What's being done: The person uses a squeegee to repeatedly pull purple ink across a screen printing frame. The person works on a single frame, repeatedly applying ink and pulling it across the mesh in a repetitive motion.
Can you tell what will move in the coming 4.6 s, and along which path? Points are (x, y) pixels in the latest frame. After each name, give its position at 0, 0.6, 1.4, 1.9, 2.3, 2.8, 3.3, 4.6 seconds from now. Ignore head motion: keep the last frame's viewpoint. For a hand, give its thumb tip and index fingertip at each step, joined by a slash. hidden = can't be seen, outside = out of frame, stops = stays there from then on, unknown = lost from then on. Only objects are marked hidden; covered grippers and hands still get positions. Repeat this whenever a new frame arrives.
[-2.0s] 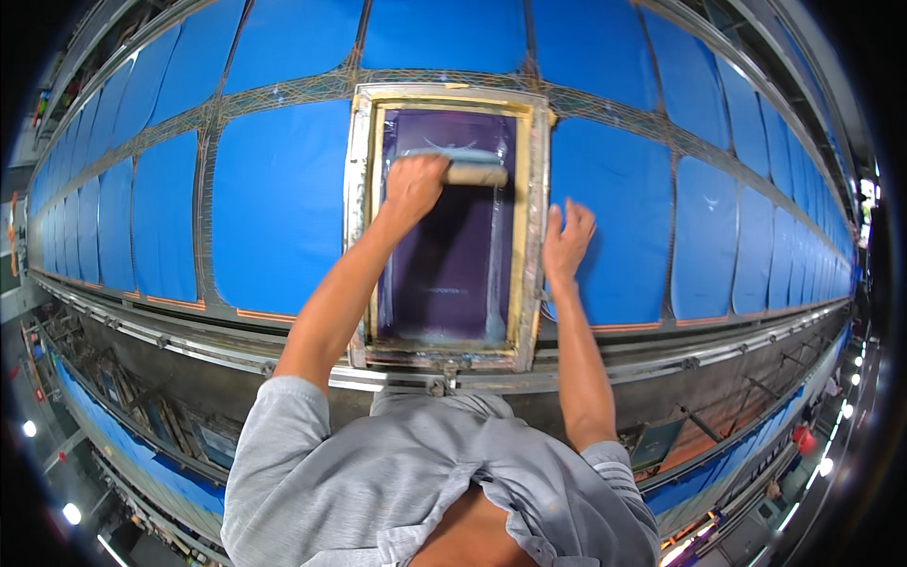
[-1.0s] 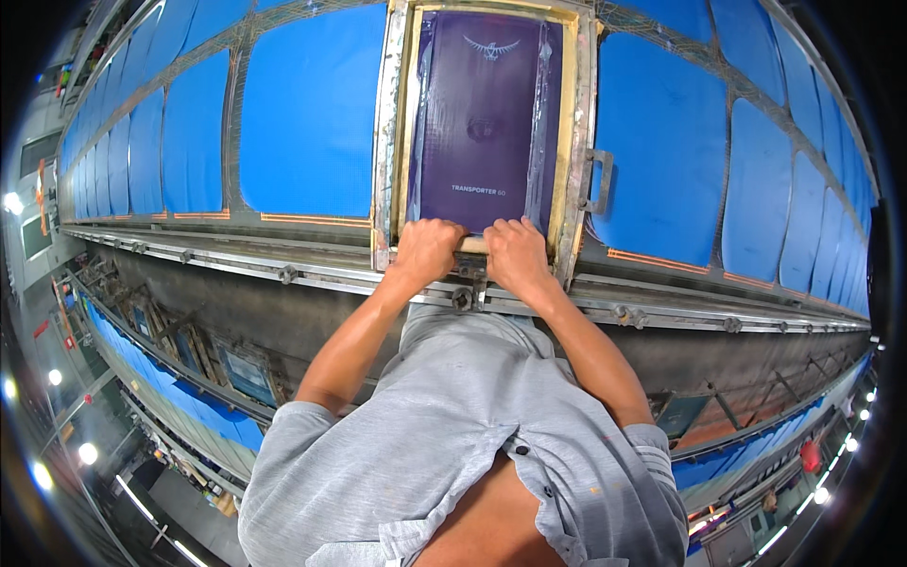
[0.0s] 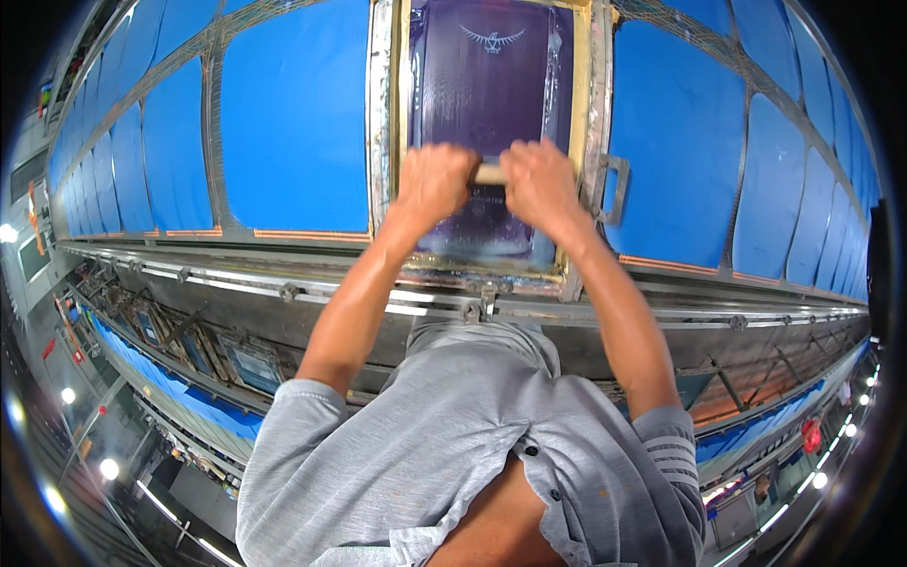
wooden-handled squeegee: (489, 174) (498, 39) (486, 240) (482, 251) (456, 250) (433, 252) (429, 238) (433, 229)
screen printing frame with purple mesh: (489, 130) (489, 130) (489, 130) (485, 129) (468, 117) (452, 119) stops
left hand: (459, 171)/(467, 171) (467, 42)/(478, 36) (460, 232)/(470, 227) (459, 254)/(474, 242) (435, 256)/(451, 239) (402, 253)/(426, 237) (396, 239)/(417, 221) (406, 231)/(425, 213)
right hand: (516, 174)/(511, 170) (530, 49)/(521, 46) (510, 240)/(506, 230) (616, 131)/(620, 146) (611, 127)/(610, 139) (580, 133)/(581, 141) (569, 125)/(568, 136) (462, 233)/(458, 225)

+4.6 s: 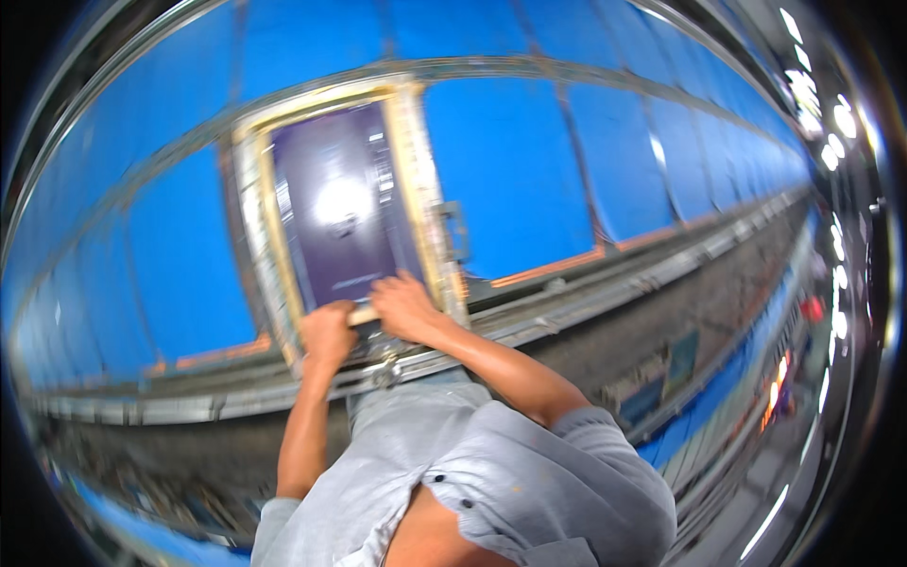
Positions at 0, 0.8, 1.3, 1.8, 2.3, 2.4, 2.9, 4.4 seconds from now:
wooden-handled squeegee: (363, 315) (337, 133) (375, 329) (334, 104) (363, 271) (375, 314) (378, 329) (332, 202)
left hand: (343, 324)/(352, 305) (312, 146)/(322, 137) (353, 332)/(360, 323) (309, 119)/(316, 113) (338, 279)/(350, 266) (351, 319)/(360, 307) (362, 342)/(369, 322) (317, 211)/(324, 196)
right hand: (386, 310)/(381, 305) (362, 132)/(357, 133) (398, 318)/(393, 313) (359, 109)/(355, 109) (388, 265)/(382, 260) (396, 306)/(391, 299) (456, 190)/(460, 191) (440, 174)/(452, 164)

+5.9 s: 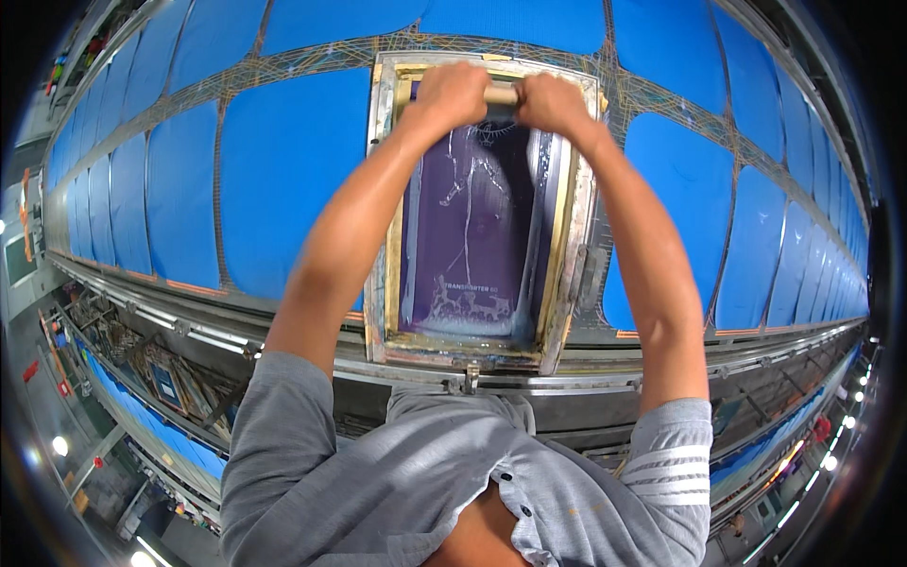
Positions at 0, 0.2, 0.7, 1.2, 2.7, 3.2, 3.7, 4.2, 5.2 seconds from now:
wooden-handled squeegee: (500, 96) (509, 73) (456, 304) (488, 258) (470, 349) (327, 322) (318, 333) (326, 202) (327, 301)
screen printing frame with purple mesh: (479, 217) (479, 217) (479, 217) (479, 217) (487, 249) (328, 224) (313, 233) (306, 228) (306, 228)
left hand: (471, 101)/(483, 96) (488, 85)/(490, 77) (442, 305)/(456, 297) (462, 260)/(474, 248) (449, 348)/(466, 335) (316, 325)/(328, 311) (305, 333)/(315, 321) (312, 206)/(323, 193) (317, 298)/(323, 295)
right hand: (525, 110)/(521, 105) (523, 98)/(531, 93) (478, 310)/(481, 303) (507, 270)/(506, 264) (609, 239)/(603, 246) (455, 221)/(453, 228) (439, 219)/(445, 228) (429, 213)/(450, 207) (346, 302)/(346, 298)

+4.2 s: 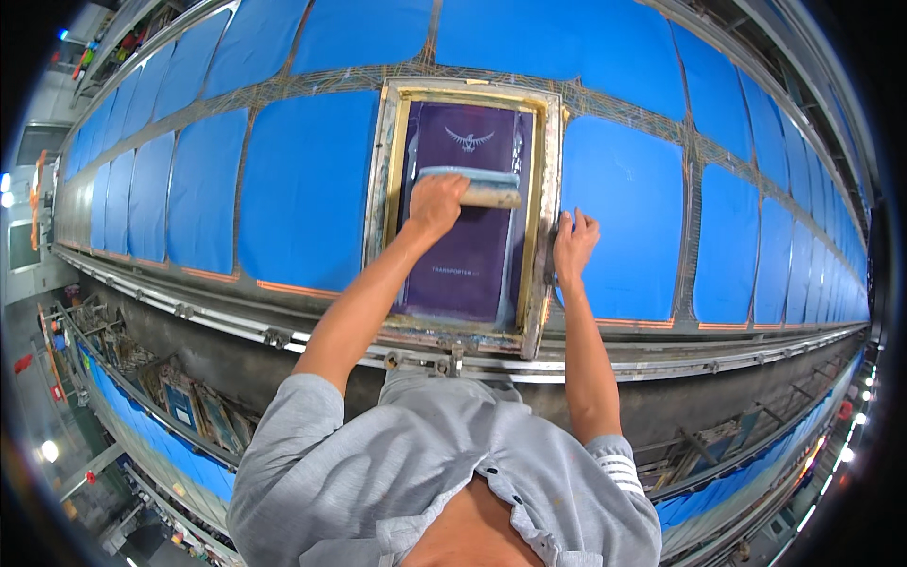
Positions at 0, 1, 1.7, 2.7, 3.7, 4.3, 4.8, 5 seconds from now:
wooden-handled squeegee: (468, 193) (456, 294) (481, 104) (462, 203) (457, 318) (446, 316) (319, 295) (318, 292)
screen printing frame with purple mesh: (462, 215) (462, 215) (462, 215) (462, 215) (462, 215) (449, 211) (311, 201) (312, 199)
left hand: (451, 195)/(464, 184) (444, 292)/(448, 290) (458, 111)/(464, 109) (438, 206)/(450, 204) (441, 318)/(451, 308) (424, 318)/(441, 301) (302, 298)/(314, 287) (300, 296)/(311, 287)
right hand: (562, 211)/(573, 208) (479, 294)/(478, 291) (500, 114)/(497, 113) (486, 211)/(480, 208) (471, 322)/(473, 305) (564, 208)/(562, 218) (426, 201)/(430, 214) (427, 201)/(431, 211)

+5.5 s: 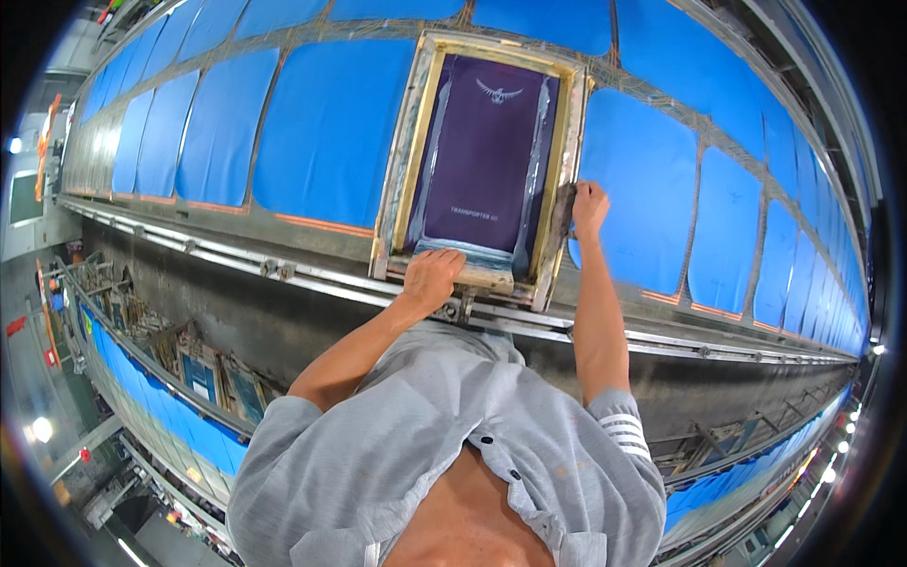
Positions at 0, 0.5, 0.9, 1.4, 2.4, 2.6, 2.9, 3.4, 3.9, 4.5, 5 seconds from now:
wooden-handled squeegee: (463, 275) (510, 77) (502, 89) (463, 261) (477, 206) (465, 265) (492, 154) (509, 74) (465, 264) (455, 263) (306, 227)
screen printing frame with purple mesh: (483, 163) (483, 161) (483, 161) (483, 161) (483, 161) (483, 161) (483, 161) (483, 161) (483, 161) (476, 163) (331, 139)
left hand: (445, 273)/(460, 253) (486, 78)/(490, 79) (480, 85)/(484, 86) (445, 253)/(454, 251) (458, 203)/(466, 201) (448, 256)/(458, 254) (469, 150)/(474, 149) (484, 72)/(489, 72) (448, 258)/(457, 254) (430, 263)/(450, 248) (290, 229)/(305, 217)
right hand: (580, 180)/(581, 185) (535, 82)/(546, 70) (522, 97)/(522, 95) (482, 262)/(480, 257) (500, 210)/(496, 208) (486, 266)/(483, 262) (512, 163)/(509, 159) (526, 86)/(524, 81) (480, 271)/(481, 258) (587, 178)/(582, 183) (433, 150)/(434, 160)

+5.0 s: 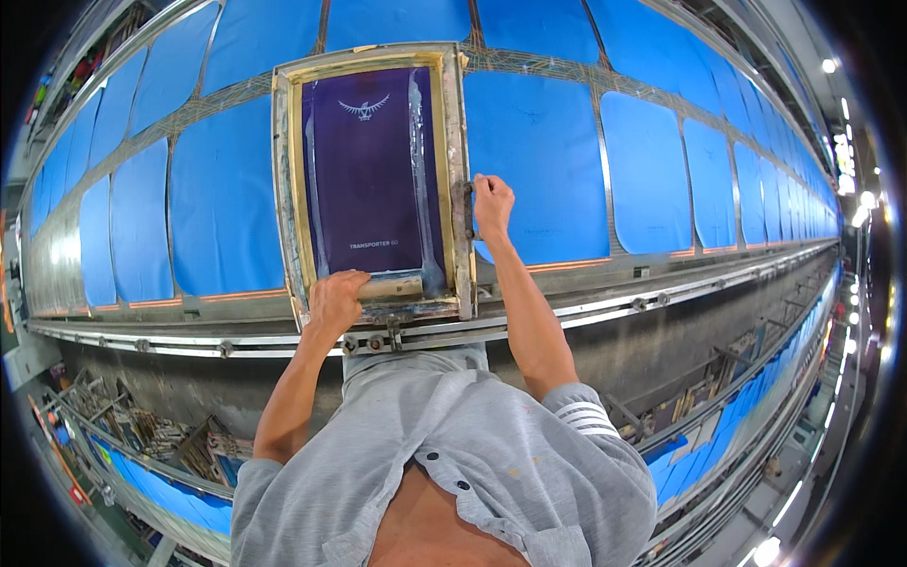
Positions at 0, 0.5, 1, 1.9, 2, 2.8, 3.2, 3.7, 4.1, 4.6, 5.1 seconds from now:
wooden-handled squeegee: (371, 288) (368, 304) (373, 124) (378, 292) (378, 285) (374, 137) (382, 299) (378, 97) (373, 122) (379, 292) (370, 297)
left hand: (353, 294)/(367, 277) (350, 306)/(363, 288) (353, 131)/(358, 127) (358, 292)/(366, 285) (356, 286)/(365, 281) (349, 140)/(358, 136) (362, 297)/(369, 290) (352, 106)/(356, 103) (351, 128)/(356, 124) (360, 298)/(372, 284) (345, 302)/(359, 281)
right hand: (480, 178)/(478, 187) (473, 175)/(474, 182) (419, 110)/(433, 96) (400, 290)/(397, 287) (400, 286)/(397, 282) (398, 140)/(393, 138) (403, 296)/(400, 289) (400, 104)/(398, 102) (399, 126)/(394, 124) (400, 280)/(401, 265) (479, 164)/(476, 183)

